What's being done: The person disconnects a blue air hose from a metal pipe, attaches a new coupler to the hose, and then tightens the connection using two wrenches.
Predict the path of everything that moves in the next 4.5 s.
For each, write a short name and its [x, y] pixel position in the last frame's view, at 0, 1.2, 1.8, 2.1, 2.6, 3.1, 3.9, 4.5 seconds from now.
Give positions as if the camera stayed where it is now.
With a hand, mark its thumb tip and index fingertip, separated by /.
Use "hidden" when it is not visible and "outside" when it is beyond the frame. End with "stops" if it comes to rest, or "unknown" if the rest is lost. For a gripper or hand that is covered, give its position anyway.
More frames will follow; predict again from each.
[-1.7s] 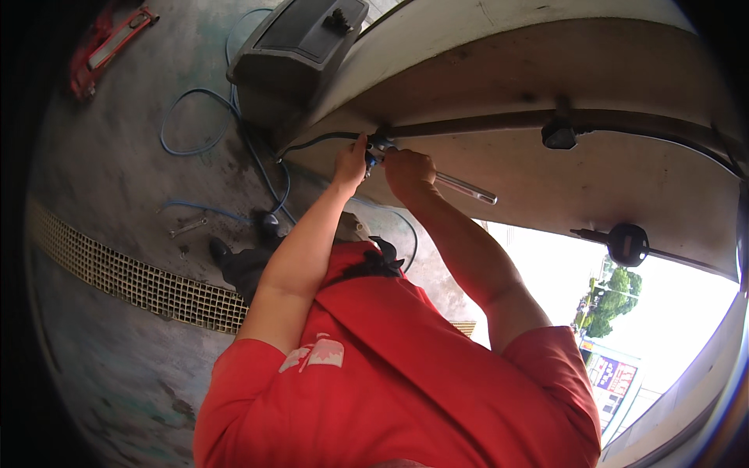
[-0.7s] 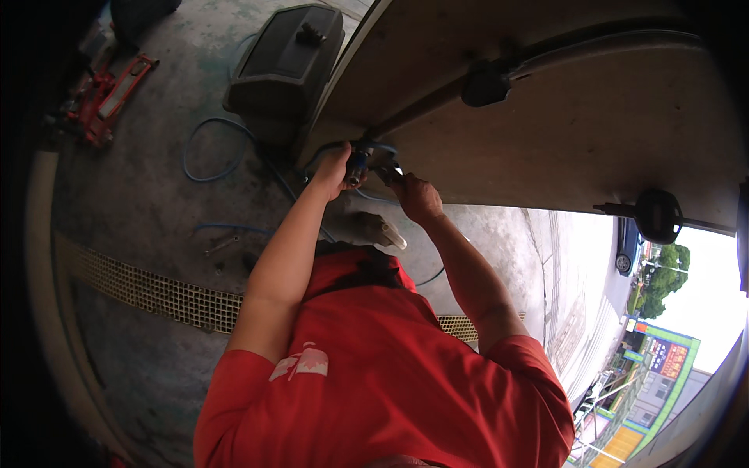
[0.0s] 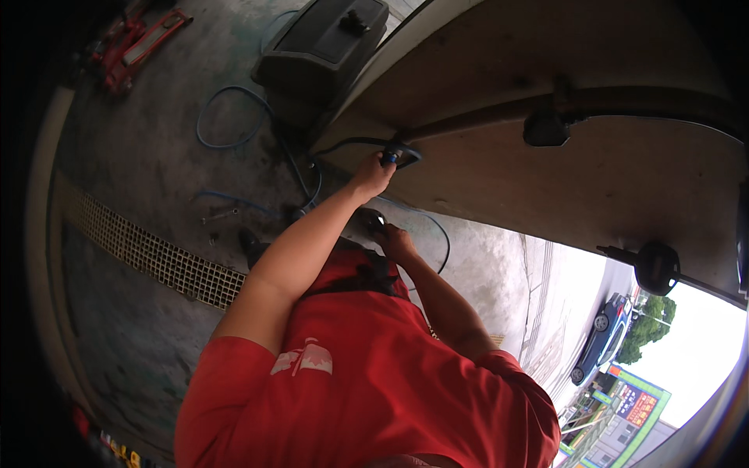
silver adjustable wrench: [382, 229] [272, 217] [253, 189] stops
dark double open-end wrench: hidden [216, 208] [216, 208] [216, 208] [223, 198] [334, 242] [441, 176] [441, 175]
left hand: [394, 162]/[389, 164] [283, 282]/[278, 281] [282, 250]/[285, 252] [275, 248]/[278, 250] [266, 273]/[270, 274] [277, 215]/[280, 209] [373, 167]/[370, 149] [371, 167]/[368, 147]
right hand: [376, 233]/[382, 229] [281, 232]/[288, 228] [260, 198]/[261, 192] [230, 209]/[229, 205] [248, 213]/[249, 208] [334, 229]/[340, 221] [411, 177]/[407, 172] [406, 178]/[402, 169]

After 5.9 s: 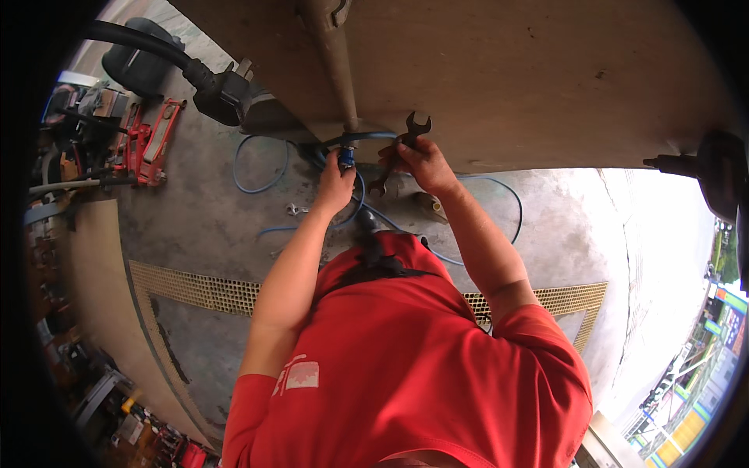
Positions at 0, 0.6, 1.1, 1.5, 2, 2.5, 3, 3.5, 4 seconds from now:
dark double open-end wrench: [399, 154] [399, 154] [400, 144] [393, 136] [398, 142] [414, 149] [416, 187] [409, 186] [415, 194]
left hand: [353, 167]/[345, 152] [353, 164]/[345, 149] [362, 163]/[349, 148] [368, 161]/[355, 145] [373, 161]/[363, 149] [369, 163]/[359, 149] [367, 151]/[366, 156] [365, 152]/[363, 156] [316, 172]/[325, 177]
right hand: [401, 145]/[392, 148] [396, 162]/[400, 158] [389, 152]/[388, 150] [382, 148]/[385, 147] [382, 152]/[385, 150] [388, 154]/[401, 151] [402, 189]/[410, 187] [396, 187]/[403, 185] [404, 195]/[411, 196]

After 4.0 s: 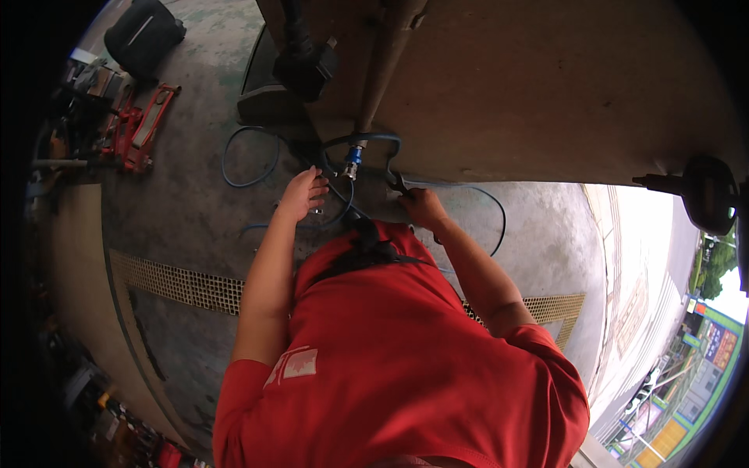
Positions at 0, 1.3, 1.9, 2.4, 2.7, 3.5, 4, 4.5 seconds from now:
dark double open-end wrench: [410, 197] [400, 205] [399, 209] [405, 199] [407, 194] [398, 164] [393, 169] [403, 187]
left hand: [313, 170]/[320, 175] [314, 173]/[316, 174] [353, 158]/[350, 161] [360, 159]/[353, 163] [360, 160]/[355, 164] [362, 160]/[359, 161] [362, 161]/[358, 163] [333, 147]/[341, 154]
right hand: [399, 197]/[405, 199] [395, 206]/[397, 207] [394, 209]/[397, 211] [401, 199]/[402, 200] [402, 194]/[403, 194] [381, 165]/[384, 165] [381, 169]/[380, 167] [397, 190]/[399, 188]

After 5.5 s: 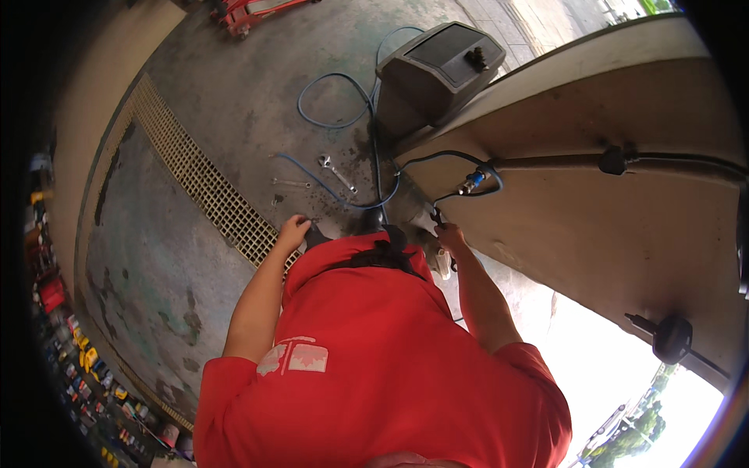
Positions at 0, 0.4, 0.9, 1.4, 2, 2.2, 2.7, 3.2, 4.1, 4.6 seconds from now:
dark double open-end wrench: [445, 238] [427, 252] [391, 233] [326, 197] [263, 199] [266, 204] [250, 229] [277, 212] [290, 207] [292, 206]
slim silver combination wrench: [291, 183] [291, 183] [291, 183] [291, 183] [291, 183] [291, 183] [291, 183] [291, 183] [343, 171] [334, 172]
left hand: [307, 223]/[303, 221] [263, 275]/[265, 281] [260, 262]/[261, 263] [261, 238]/[265, 239] [255, 189]/[265, 194] [252, 187]/[261, 193] [250, 215]/[256, 222] [275, 206]/[281, 209] [295, 202]/[298, 206] [296, 200]/[299, 201]
right hand: [433, 228]/[436, 232] [407, 242]/[411, 244] [381, 229]/[381, 229] [322, 202]/[317, 194] [268, 204]/[264, 193] [288, 202]/[290, 199] [337, 245]/[342, 247] [302, 193]/[303, 192] [342, 180]/[350, 176] [334, 180]/[339, 181]

